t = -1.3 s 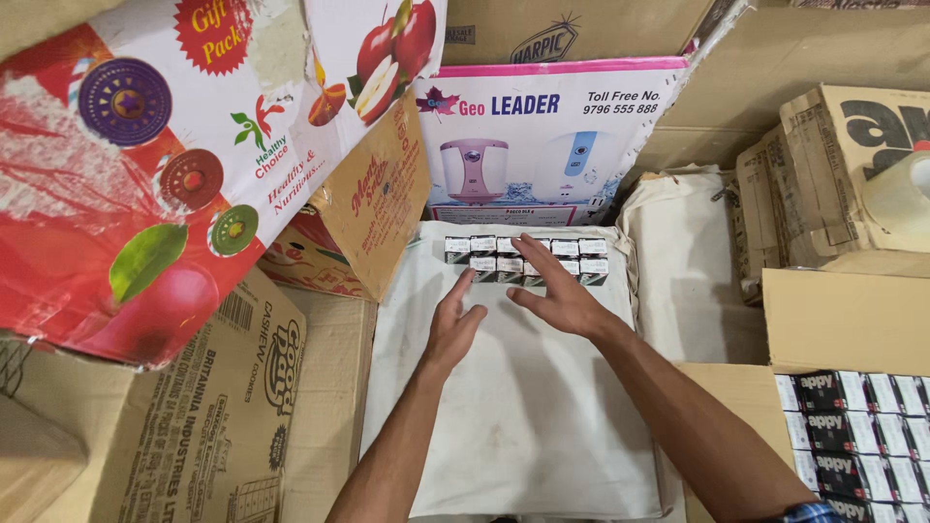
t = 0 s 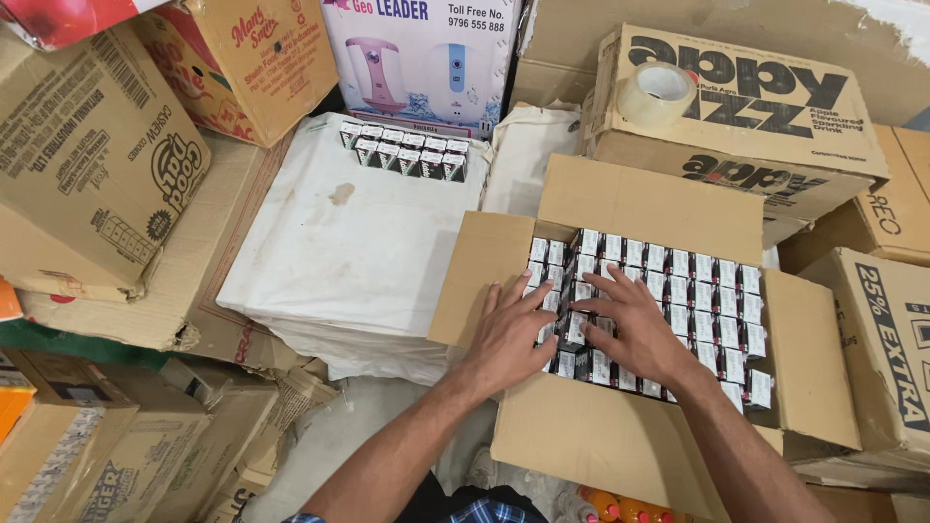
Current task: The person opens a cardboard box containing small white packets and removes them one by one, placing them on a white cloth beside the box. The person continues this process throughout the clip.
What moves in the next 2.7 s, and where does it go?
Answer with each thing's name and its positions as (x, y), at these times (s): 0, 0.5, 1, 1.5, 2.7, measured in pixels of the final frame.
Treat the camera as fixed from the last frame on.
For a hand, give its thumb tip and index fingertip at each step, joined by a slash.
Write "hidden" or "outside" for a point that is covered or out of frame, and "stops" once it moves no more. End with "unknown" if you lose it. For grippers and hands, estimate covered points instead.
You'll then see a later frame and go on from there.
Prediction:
small black drink carton with white top: (574, 328) (570, 333) (563, 339) (455, 268) (335, 149)
left hand: (553, 340)/(554, 321) (575, 357)/(549, 337) (563, 353)/(547, 331) (445, 273)/(451, 249) (307, 138)/(328, 146)
right hand: (583, 329)/(570, 309) (571, 339)/(581, 324) (569, 348)/(577, 335) (470, 285)/(467, 254) (351, 165)/(349, 150)

